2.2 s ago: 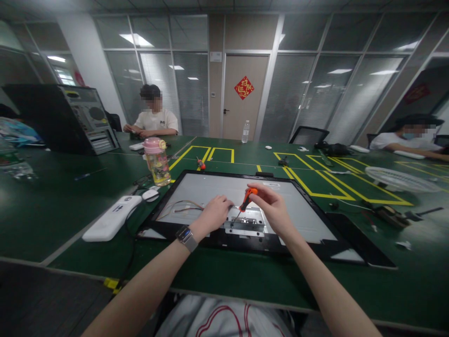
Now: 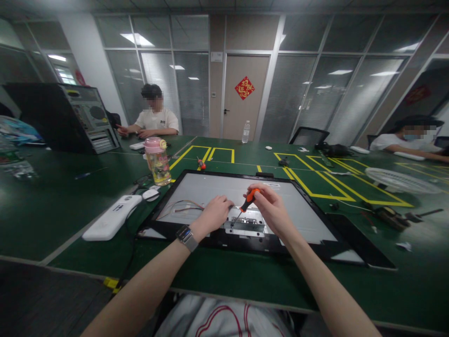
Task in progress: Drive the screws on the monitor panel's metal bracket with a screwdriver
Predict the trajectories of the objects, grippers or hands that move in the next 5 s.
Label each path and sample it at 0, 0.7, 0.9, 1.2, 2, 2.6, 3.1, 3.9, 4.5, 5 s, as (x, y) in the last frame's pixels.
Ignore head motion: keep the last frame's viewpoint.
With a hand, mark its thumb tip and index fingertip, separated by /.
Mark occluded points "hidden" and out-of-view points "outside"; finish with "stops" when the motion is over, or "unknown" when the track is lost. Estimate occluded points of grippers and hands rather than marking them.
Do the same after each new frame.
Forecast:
orange and black screwdriver: (246, 204) (246, 202) (247, 203) (246, 202) (265, 201) (260, 204) stops
right hand: (254, 191)/(250, 189) (257, 189)/(249, 183) (253, 192)/(248, 186) (253, 193)/(247, 182) (264, 187)/(266, 180) (259, 190)/(257, 187) (267, 183)/(263, 191) (267, 185)/(265, 193) (270, 184)/(265, 190) (270, 182)/(258, 192)

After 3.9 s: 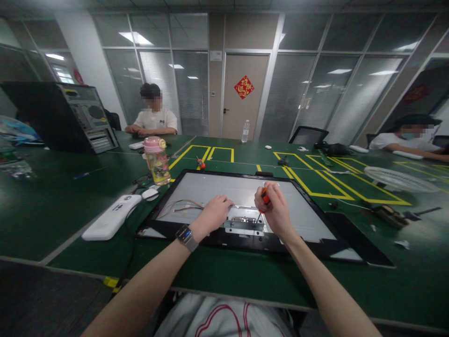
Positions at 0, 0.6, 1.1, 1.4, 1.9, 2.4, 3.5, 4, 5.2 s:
right hand: (267, 184)/(265, 192) (270, 183)/(265, 189) (270, 181)/(258, 191) (266, 184)/(260, 186) (263, 186)/(260, 186) (263, 185)/(259, 183) (259, 188)/(257, 183) (262, 187)/(259, 187) (267, 186)/(258, 181)

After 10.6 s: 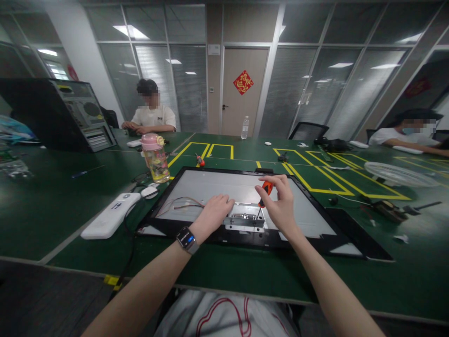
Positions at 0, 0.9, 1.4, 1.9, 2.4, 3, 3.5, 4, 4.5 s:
right hand: (260, 185)/(258, 180) (265, 184)/(259, 177) (268, 180)/(261, 181) (268, 180)/(262, 180) (266, 181)/(263, 180) (266, 180)/(259, 179) (265, 180)/(257, 178) stops

